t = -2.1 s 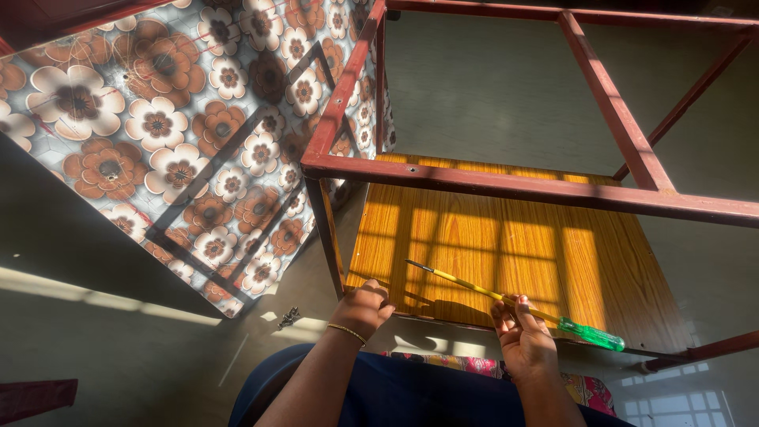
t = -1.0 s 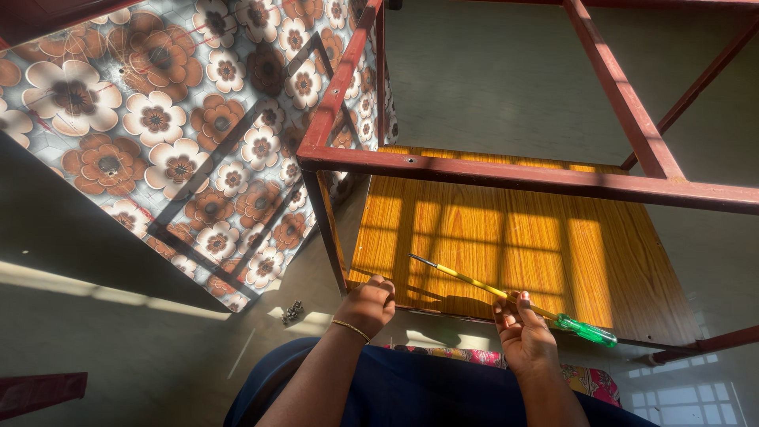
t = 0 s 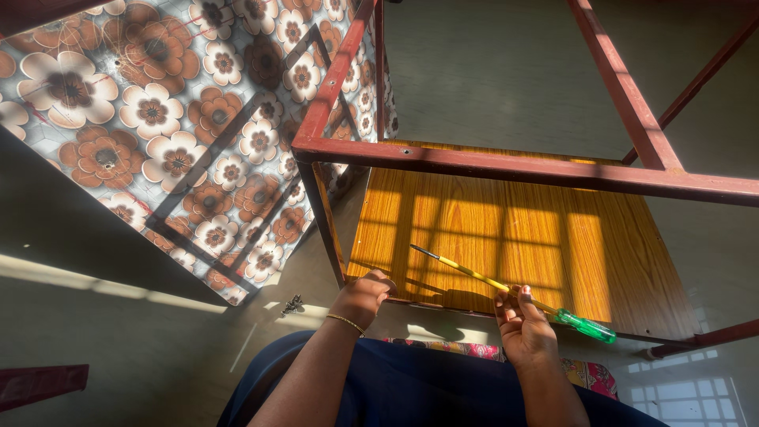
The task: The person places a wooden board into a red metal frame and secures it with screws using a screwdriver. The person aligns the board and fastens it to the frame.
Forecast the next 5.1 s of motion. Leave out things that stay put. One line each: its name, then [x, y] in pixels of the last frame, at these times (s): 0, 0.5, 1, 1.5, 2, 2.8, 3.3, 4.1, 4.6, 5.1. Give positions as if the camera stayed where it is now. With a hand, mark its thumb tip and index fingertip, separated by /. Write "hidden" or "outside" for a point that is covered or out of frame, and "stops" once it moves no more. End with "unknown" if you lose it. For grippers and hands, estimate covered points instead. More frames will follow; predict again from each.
left hand: [384, 295]/[393, 291] [391, 294]/[385, 283] [386, 296]/[393, 288] [390, 294]/[389, 292] [387, 289]/[383, 279] [389, 291]/[389, 284] stops

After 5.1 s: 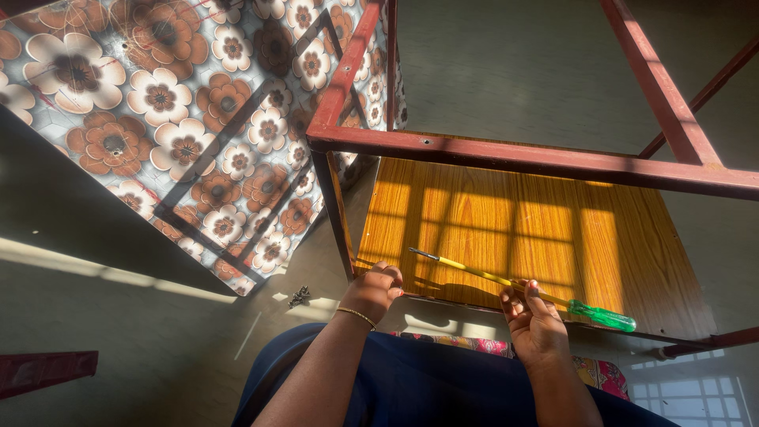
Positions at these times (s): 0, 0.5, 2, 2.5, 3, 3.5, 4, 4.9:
right hand: [534, 284]/[526, 285] [527, 284]/[523, 284] [498, 288]/[493, 281] stops

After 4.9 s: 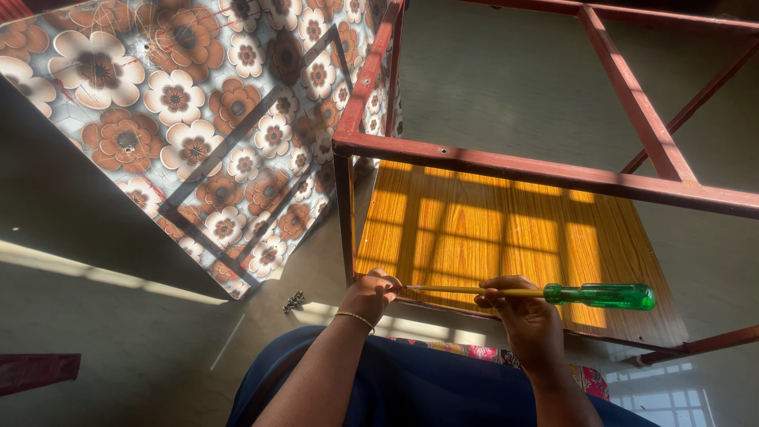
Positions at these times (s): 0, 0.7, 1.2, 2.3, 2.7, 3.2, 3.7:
left hand: [395, 293]/[398, 289] [395, 293]/[400, 288] [394, 290]/[400, 290] [396, 294]/[393, 293] [397, 294]/[387, 288] [379, 284]/[386, 279] [388, 289]/[391, 287]
right hand: [490, 294]/[486, 289] [491, 294]/[487, 289] [490, 294]/[484, 290] [487, 295]/[483, 290] [489, 295]/[485, 290] [517, 293]/[514, 290] [525, 293]/[520, 291]

